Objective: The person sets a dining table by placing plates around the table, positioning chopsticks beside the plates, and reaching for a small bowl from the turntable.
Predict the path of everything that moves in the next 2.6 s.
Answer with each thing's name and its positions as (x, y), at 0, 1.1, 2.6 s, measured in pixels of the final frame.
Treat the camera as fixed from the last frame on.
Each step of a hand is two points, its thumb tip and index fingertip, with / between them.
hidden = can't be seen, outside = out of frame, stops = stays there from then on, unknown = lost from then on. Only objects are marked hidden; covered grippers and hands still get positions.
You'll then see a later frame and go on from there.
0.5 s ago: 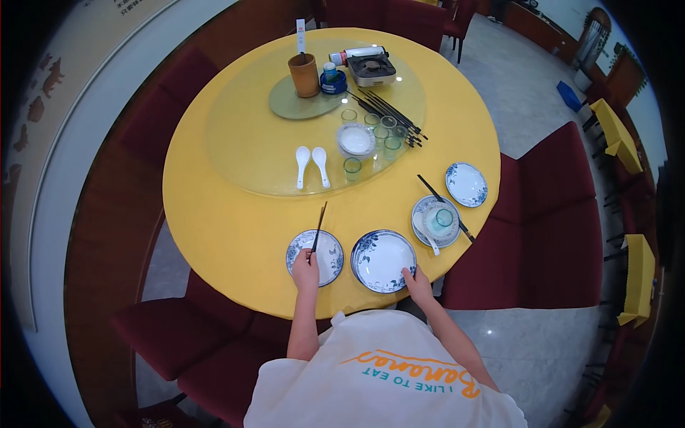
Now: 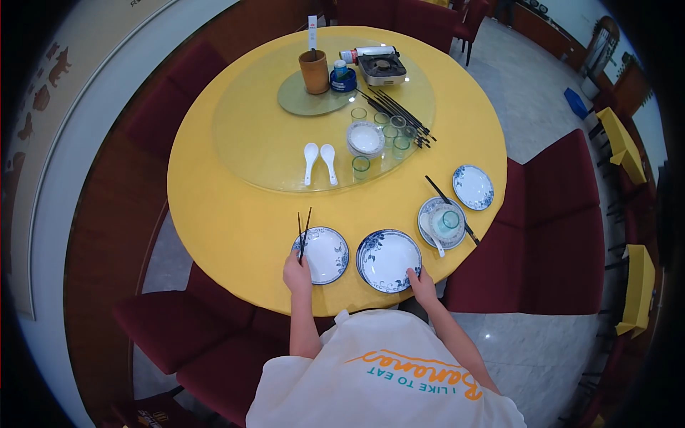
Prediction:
left hand: (304, 258)/(298, 252) (297, 257)/(293, 255) (360, 145)/(350, 154)

